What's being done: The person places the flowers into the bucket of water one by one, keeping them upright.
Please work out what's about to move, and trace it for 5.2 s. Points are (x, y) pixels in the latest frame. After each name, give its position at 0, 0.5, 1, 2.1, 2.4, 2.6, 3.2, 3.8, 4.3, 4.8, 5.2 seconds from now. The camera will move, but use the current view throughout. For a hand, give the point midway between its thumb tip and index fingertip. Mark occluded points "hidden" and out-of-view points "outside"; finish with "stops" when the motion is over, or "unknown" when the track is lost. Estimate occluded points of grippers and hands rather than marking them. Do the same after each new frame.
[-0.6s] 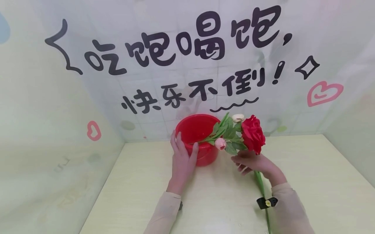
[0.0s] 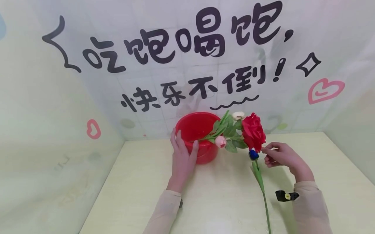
blue tulip with green stem: (261, 183) (261, 183) (261, 183) (264, 185) (264, 186) (264, 188) (267, 183) (273, 175) (278, 168) (284, 164) (298, 158)
right hand: (257, 152) (274, 152) (265, 157) (252, 161) (249, 160) (249, 160) (252, 156) (261, 146) (270, 139) (277, 133) (292, 126)

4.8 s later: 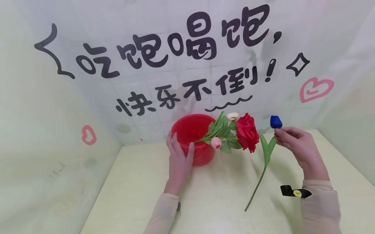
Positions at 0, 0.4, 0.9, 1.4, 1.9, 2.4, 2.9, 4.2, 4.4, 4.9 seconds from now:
blue tulip with green stem: (267, 160) (275, 152) (292, 146) (294, 149) (275, 136) (239, 134) (223, 134) (216, 134) (213, 135) (212, 135)
right hand: (270, 132) (284, 124) (315, 118) (333, 120) (324, 124) (270, 128) (241, 131) (228, 133) (226, 133) (222, 135)

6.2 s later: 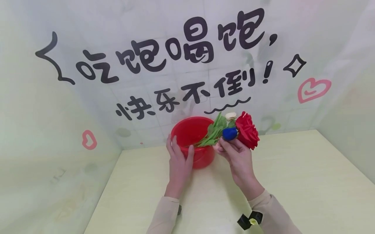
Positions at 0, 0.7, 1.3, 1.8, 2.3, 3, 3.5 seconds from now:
right hand: (217, 139) (214, 141) (213, 142) (214, 143) (212, 146) (210, 148) (210, 159)

